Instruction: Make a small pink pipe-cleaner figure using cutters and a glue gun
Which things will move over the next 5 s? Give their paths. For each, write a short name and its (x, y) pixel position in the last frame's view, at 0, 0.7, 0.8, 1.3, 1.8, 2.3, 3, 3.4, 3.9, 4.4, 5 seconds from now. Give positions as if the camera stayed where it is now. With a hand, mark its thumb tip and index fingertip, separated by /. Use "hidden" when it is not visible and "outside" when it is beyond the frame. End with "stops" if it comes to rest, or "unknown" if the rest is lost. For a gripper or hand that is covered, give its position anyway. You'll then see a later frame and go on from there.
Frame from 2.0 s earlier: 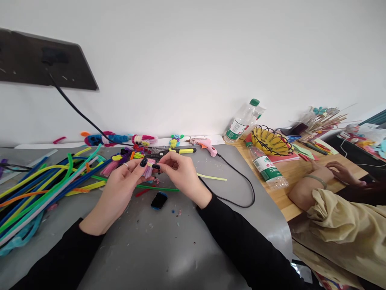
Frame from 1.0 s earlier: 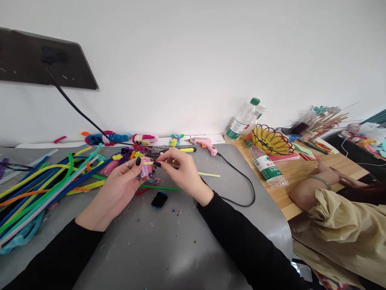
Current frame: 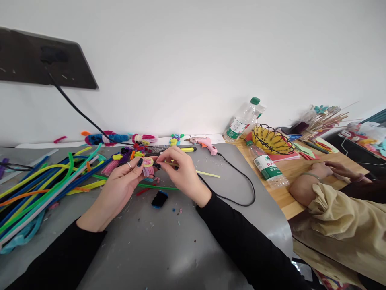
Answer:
left hand: (149, 161)/(152, 160) (149, 160)/(150, 155) (147, 159)/(150, 156) (145, 158)/(148, 151) (146, 159)/(146, 154) (148, 161)/(146, 153) (152, 165)/(153, 156) (150, 167)/(152, 158) (150, 162)/(147, 158) (152, 161)/(149, 158) (157, 164)/(152, 163)
right hand: (161, 162)/(158, 165) (161, 163)/(152, 166) (161, 163)/(152, 166) (159, 164)/(153, 168) (157, 164)/(152, 169) (156, 164)/(150, 166) (152, 165)/(151, 161) (156, 165)/(149, 162) (154, 164)/(152, 165) (159, 161)/(151, 163) (163, 156)/(158, 162)

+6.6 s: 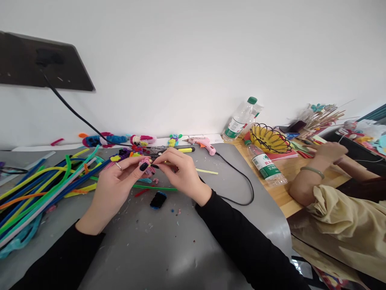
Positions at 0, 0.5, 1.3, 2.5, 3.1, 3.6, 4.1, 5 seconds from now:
left hand: (146, 163)/(146, 159) (149, 166)/(151, 161) (149, 168)/(147, 161) (146, 165)/(145, 156) (145, 167)/(149, 157) (141, 167)/(141, 162) (143, 167)/(137, 160) (149, 166)/(146, 155)
right hand: (157, 161)/(153, 167) (160, 160)/(158, 163) (159, 160)/(158, 161) (157, 165)/(152, 160) (151, 169)/(148, 165) stops

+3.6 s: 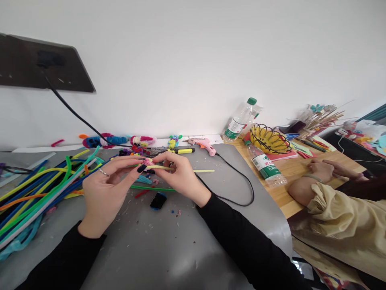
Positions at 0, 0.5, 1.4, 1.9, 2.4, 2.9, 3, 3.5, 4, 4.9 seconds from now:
left hand: (142, 168)/(141, 163) (143, 167)/(137, 160) (149, 167)/(146, 156) (147, 168)/(148, 160) (145, 168)/(148, 161) (144, 166)/(144, 161) (144, 165)/(143, 160) (145, 164)/(142, 158) (145, 163)/(141, 156) (143, 165)/(139, 156)

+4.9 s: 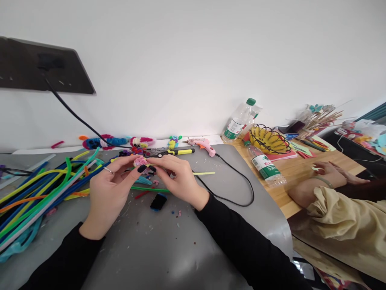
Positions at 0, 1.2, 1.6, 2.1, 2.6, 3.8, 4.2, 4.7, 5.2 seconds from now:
small pink pipe-cleaner figure: (141, 164) (142, 164) (144, 165) (145, 168) (151, 176) (149, 173) (148, 170) (145, 169) (148, 172)
pale yellow pipe cleaner: (196, 174) (196, 173) (197, 174) (200, 177) (205, 177) (206, 183) (205, 184) (202, 181) (204, 179)
left hand: (143, 166)/(139, 158) (144, 166)/(141, 158) (146, 167)/(144, 158) (145, 167)/(145, 160) (149, 173)/(153, 167) (144, 167)/(149, 157) (150, 167)/(149, 162) (146, 164)/(145, 159) (147, 168)/(149, 165)
right hand: (156, 165)/(144, 164) (157, 164)/(144, 165) (157, 164)/(146, 164) (154, 167)/(149, 166) (149, 174)/(159, 162) (148, 169)/(151, 170) (148, 169)/(151, 170) (154, 168)/(155, 170) (158, 163)/(158, 167)

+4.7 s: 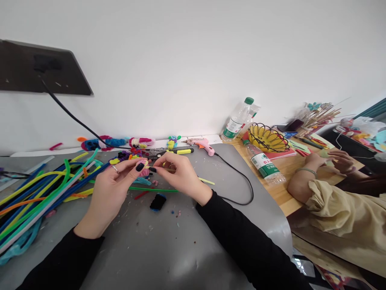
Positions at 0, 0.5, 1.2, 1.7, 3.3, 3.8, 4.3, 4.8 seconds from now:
small pink pipe-cleaner figure: (144, 169) (148, 172) (149, 178) (151, 178) (147, 170) (146, 170) (148, 168) (150, 168)
pale yellow pipe cleaner: (201, 180) (203, 178) (200, 174) (202, 179) (162, 168) (145, 167) (149, 163) (166, 164)
left hand: (145, 164)/(144, 159) (146, 167)/(148, 165) (146, 171)/(151, 166) (147, 173)/(152, 166) (144, 165)/(142, 171) (144, 164)/(140, 165) (149, 165)/(146, 165) (155, 168)/(148, 161)

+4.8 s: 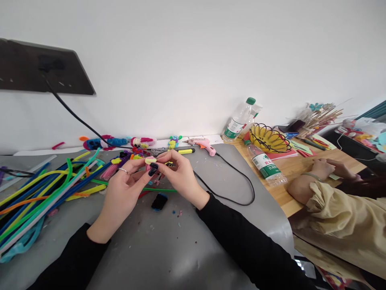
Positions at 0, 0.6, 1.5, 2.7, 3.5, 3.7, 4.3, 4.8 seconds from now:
small pink pipe-cleaner figure: (152, 168) (152, 166) (148, 167) (141, 168) stops
pale yellow pipe cleaner: (168, 164) (202, 185) (198, 181) (195, 180) stops
left hand: (157, 168)/(150, 161) (153, 169)/(150, 161) (148, 163)/(148, 162) (143, 161)/(142, 164) (145, 162)/(144, 166) (144, 164)/(142, 167) (140, 166)/(143, 164) (140, 170)/(144, 166)
right hand: (154, 164)/(160, 164) (159, 161)/(157, 166) (157, 165)/(151, 173) (148, 171)/(141, 169) (146, 172)/(143, 172) stops

